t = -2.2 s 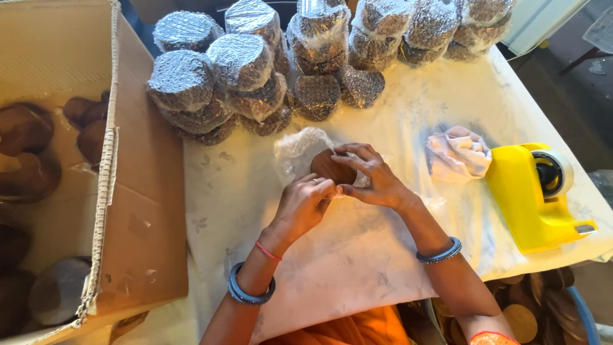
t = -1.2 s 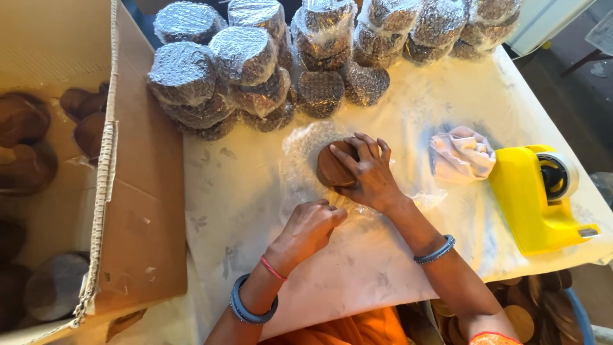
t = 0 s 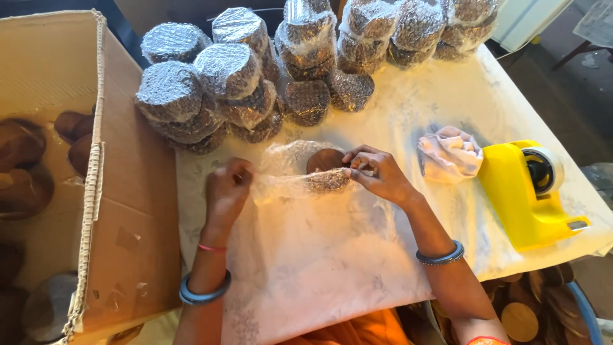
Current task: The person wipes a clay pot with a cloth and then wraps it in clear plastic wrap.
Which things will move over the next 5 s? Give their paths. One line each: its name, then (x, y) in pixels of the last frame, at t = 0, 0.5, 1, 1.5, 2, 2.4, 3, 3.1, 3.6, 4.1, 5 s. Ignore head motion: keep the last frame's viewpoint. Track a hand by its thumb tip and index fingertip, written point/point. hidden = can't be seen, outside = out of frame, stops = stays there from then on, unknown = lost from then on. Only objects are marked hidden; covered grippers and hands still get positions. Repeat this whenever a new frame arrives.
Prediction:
clear bubble wrap sheet: (310, 174) (318, 177) (310, 172) (309, 171) (324, 171) (326, 169) (325, 169) (321, 169) (316, 169) (317, 168) (319, 175)
left hand: (251, 172)/(249, 166) (340, 207)/(337, 179) (335, 206)/(339, 181) (325, 198)/(332, 158) (327, 196)/(332, 173) (328, 196)/(331, 174) (328, 196)/(331, 173) (328, 196)/(331, 172) (327, 198)/(332, 172) (295, 156)/(296, 120) (283, 177)/(267, 141)
right hand: (347, 173)/(356, 175) (351, 161)/(356, 154) (348, 164)/(340, 154) (349, 183)/(335, 172) (371, 170)/(366, 163) (390, 172)/(383, 163) (364, 185)/(361, 163) (351, 190)/(348, 176) (340, 180)/(330, 158) (343, 183)/(327, 171) (338, 180)/(330, 167)

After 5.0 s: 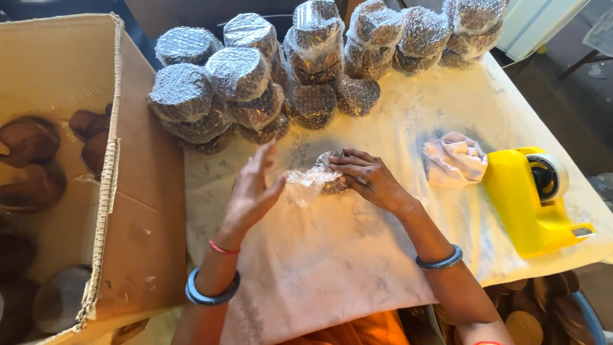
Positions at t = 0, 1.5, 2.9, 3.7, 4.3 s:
clear bubble wrap sheet: (322, 175) (318, 170) (344, 168) (343, 172) (349, 176)
left hand: (287, 176)/(272, 140) (280, 177)/(280, 171) (340, 167)/(335, 161) (341, 189)/(337, 169) (344, 190)/(341, 166)
right hand: (341, 180)/(333, 168) (341, 180)/(338, 169) (345, 177)/(346, 147) (362, 178)/(358, 163) (375, 174)/(375, 164)

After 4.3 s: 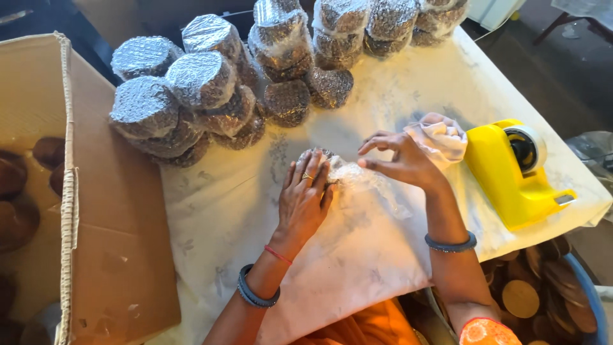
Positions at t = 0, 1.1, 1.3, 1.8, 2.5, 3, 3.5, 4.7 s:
clear bubble wrap sheet: (335, 172) (339, 172) (340, 173) (337, 173) (335, 172) (330, 172) (322, 164) (339, 175)
left hand: (332, 186)/(326, 162) (334, 187)/(341, 166) (333, 185)/(340, 164) (334, 187)/(341, 166) (338, 192)/(330, 155) (331, 189)/(320, 152) (330, 191)/(325, 158) (334, 193)/(329, 161)
right hand: (360, 166)/(360, 157) (404, 188)/(407, 187) (411, 191)/(413, 201) (422, 169)/(424, 151) (359, 156)/(354, 152) (350, 169)/(344, 165) (349, 200)/(335, 188) (374, 168)/(366, 171)

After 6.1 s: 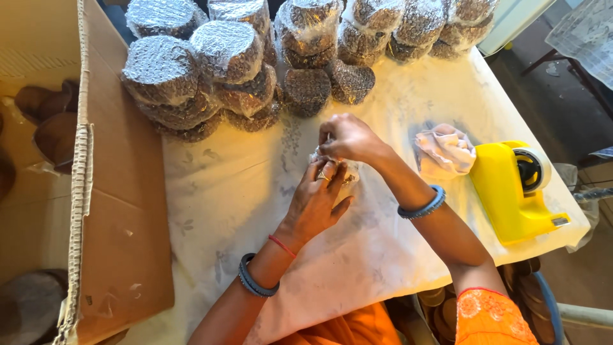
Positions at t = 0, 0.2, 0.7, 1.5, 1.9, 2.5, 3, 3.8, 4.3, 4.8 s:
round brown clay pot: (333, 170) (335, 171) (333, 168) (332, 169) (331, 164) (340, 159) (340, 160) (341, 162) (342, 164) (342, 170)
clear bubble wrap sheet: (335, 166) (339, 166) (337, 161) (336, 155) (342, 151) (349, 152) (346, 155) (346, 157) (348, 160) (348, 166)
small scrap of clear plastic: hidden hidden hidden hidden hidden hidden (375, 139) (358, 135) (507, 292) hidden
left hand: (351, 199)/(342, 164) (351, 198)/(340, 167) (351, 199)/(346, 173) (341, 193)/(340, 170) (314, 179)/(333, 156) (350, 167)/(348, 157) (350, 168)/(345, 158) (348, 171)/(347, 161) (349, 171)/(346, 162) (340, 163)/(337, 125)
right hand: (322, 149)/(324, 145) (319, 146)/(323, 141) (319, 133)/(314, 133) (323, 144)/(326, 111) (353, 139)/(354, 143) (364, 149)/(352, 116) (362, 144)/(361, 134) (361, 132)/(359, 126) (513, 291)/(505, 277) (498, 263)/(502, 251)

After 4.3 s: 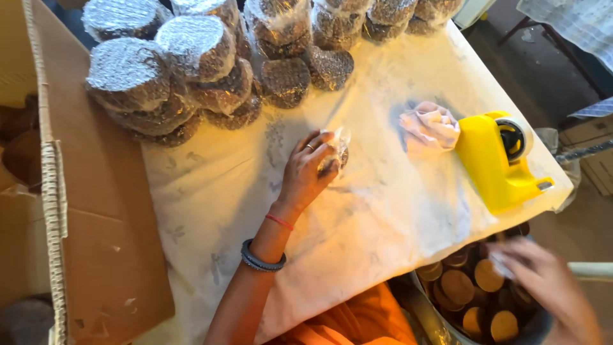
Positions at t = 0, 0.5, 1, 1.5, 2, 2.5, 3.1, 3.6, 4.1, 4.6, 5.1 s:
clear bubble wrap sheet: (333, 151) (334, 158) (329, 159) (330, 157) (330, 158) (326, 161) (325, 162) (325, 156) stops
left hand: (335, 163)/(332, 154) (325, 155)/(318, 118) (320, 155)/(309, 112) (312, 155)/(324, 143) (314, 154)/(324, 144) (313, 153)/(322, 142) (314, 153)/(321, 138) (323, 151)/(309, 135) (316, 146)/(310, 135) (312, 145)/(307, 144) (324, 160)/(319, 142)
right hand: (506, 263)/(498, 251) (490, 238)/(492, 226) (326, 139)/(326, 130) (347, 128)/(339, 123) (349, 143)/(342, 136) (339, 143)/(333, 140) (337, 148)/(335, 141) (333, 150)/(333, 144) (327, 147)/(335, 141) stops

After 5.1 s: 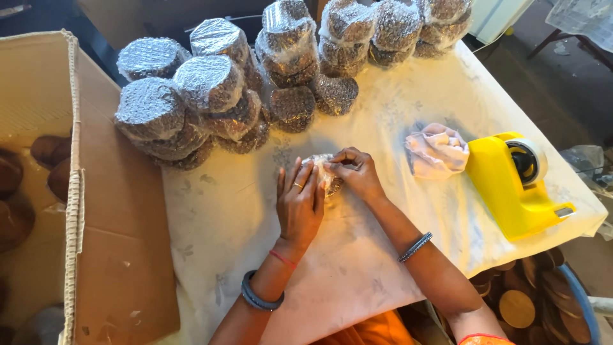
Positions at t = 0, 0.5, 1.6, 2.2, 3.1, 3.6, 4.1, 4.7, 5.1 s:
left hand: (318, 179)/(314, 163) (327, 180)/(318, 167) (328, 183)/(313, 158) (324, 180)/(307, 163) (327, 182)/(318, 170) (327, 182)/(319, 166) (334, 182)/(327, 167) (325, 182)/(317, 168) (324, 183)/(317, 170)
right hand: (329, 165)/(332, 163) (329, 162)/(328, 154) (335, 164)/(326, 158) (335, 165)/(326, 159) (329, 166)/(327, 159) (331, 163)/(326, 156) (364, 157)/(361, 150) (555, 190)/(555, 188) (549, 194)/(547, 191)

